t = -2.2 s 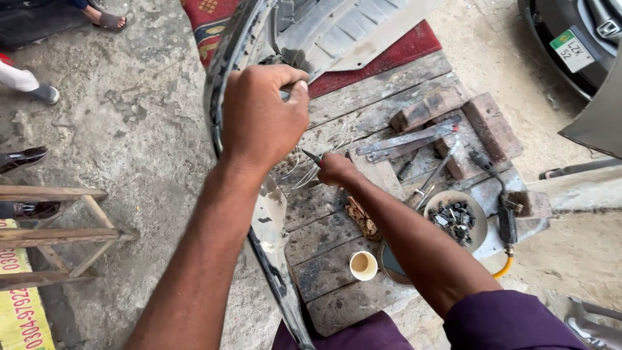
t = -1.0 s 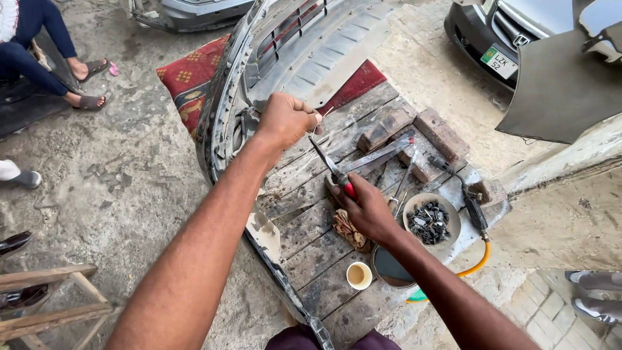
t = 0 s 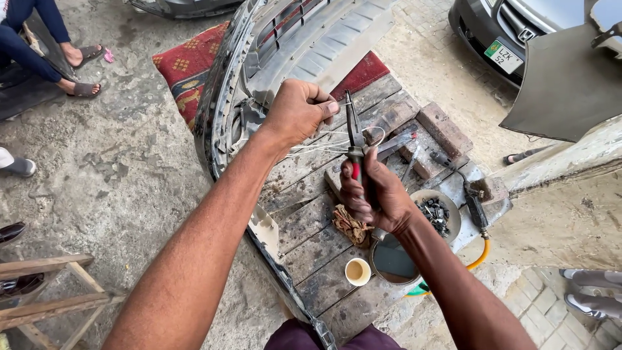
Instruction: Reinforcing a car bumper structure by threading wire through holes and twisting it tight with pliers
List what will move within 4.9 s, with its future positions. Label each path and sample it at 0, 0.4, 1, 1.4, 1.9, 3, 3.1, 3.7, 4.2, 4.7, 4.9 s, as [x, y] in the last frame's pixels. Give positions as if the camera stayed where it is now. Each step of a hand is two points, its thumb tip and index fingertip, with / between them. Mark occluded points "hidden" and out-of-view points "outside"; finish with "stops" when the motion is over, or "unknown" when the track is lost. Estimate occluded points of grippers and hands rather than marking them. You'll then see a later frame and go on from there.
red-handled needle-nose pliers: [356, 153] [369, 138] [357, 142] [355, 144] [354, 146] [372, 140] [375, 141] [385, 139] [384, 140] [378, 137] [371, 136]
bundle of white wire: [328, 144] [324, 135] [258, 134] [318, 142] [260, 140] [275, 120] [285, 108] [274, 145] [353, 130] [275, 148] [275, 148]
left hand: [334, 108]/[337, 108] [332, 101]/[335, 101] [331, 103]/[334, 105] [331, 104]/[334, 108] [333, 104]/[336, 107] [345, 106]/[349, 111] [348, 108]/[346, 115] [346, 104]/[348, 116] [353, 108]/[357, 119] [357, 114]/[359, 126] [359, 118]/[358, 132]
right hand: [371, 148]/[345, 174] [356, 156]/[355, 136] [353, 163]/[364, 133] [342, 154]/[357, 133] [337, 153]/[347, 143] [359, 147]/[359, 155] [362, 148]/[364, 153] [371, 149]/[380, 125] [369, 149]/[372, 129] [366, 147]/[374, 123] [359, 146]/[370, 121]

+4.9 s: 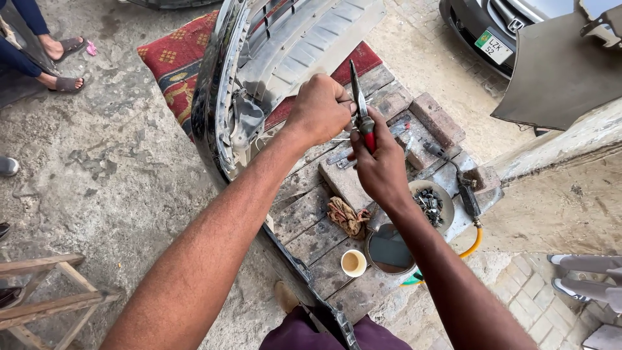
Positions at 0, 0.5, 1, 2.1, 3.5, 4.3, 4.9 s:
red-handled needle-nose pliers: [365, 124] [358, 127] [357, 129] [380, 135] [374, 130] [371, 129] [367, 138]
bundle of white wire: [268, 140] [313, 148] [316, 146] [335, 123] hidden hidden hidden
left hand: [354, 107]/[353, 120] [345, 119]/[346, 126] [339, 115]/[343, 125] [331, 96]/[336, 109] [343, 87]/[338, 89] [343, 87]/[340, 92] [344, 79]/[342, 88]
right hand: [354, 135]/[365, 109] [344, 139]/[354, 147] [344, 138]/[351, 145] [360, 132]/[362, 150] [359, 140]/[372, 116] [353, 132]/[361, 133] [389, 114]/[353, 148]

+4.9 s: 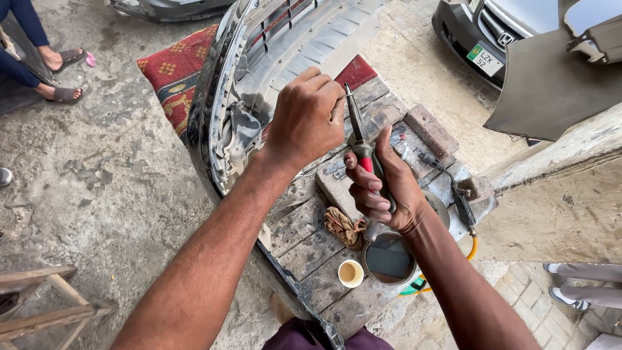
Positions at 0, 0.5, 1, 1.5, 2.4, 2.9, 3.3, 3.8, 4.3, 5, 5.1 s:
red-handled needle-nose pliers: [363, 151] [370, 144] [361, 148] [366, 144] [371, 150] [374, 142] [368, 144] [364, 144] [365, 144] [364, 147] [359, 154]
short piece of wire: [345, 95] [319, 92] [345, 94] hidden hidden [346, 97] [346, 98] [345, 98] [345, 98] [333, 86] [331, 84]
left hand: [340, 93]/[339, 102] [336, 90]/[333, 53] [339, 96]/[347, 54] [330, 100]/[352, 87] [335, 106]/[357, 87] [342, 103]/[334, 70] [344, 104]/[348, 98] [339, 106]/[341, 105] [343, 109]/[344, 111] [324, 90]/[327, 96] [322, 86]/[323, 92]
right hand: [384, 128]/[349, 161] [383, 136]/[348, 153] [368, 144]/[334, 155] [351, 152]/[369, 127] [346, 150]/[361, 167] [358, 148]/[365, 127] [352, 151]/[359, 133] [350, 151]/[356, 135] [356, 152]/[363, 137] [349, 151]/[354, 142] [346, 157]/[348, 148]

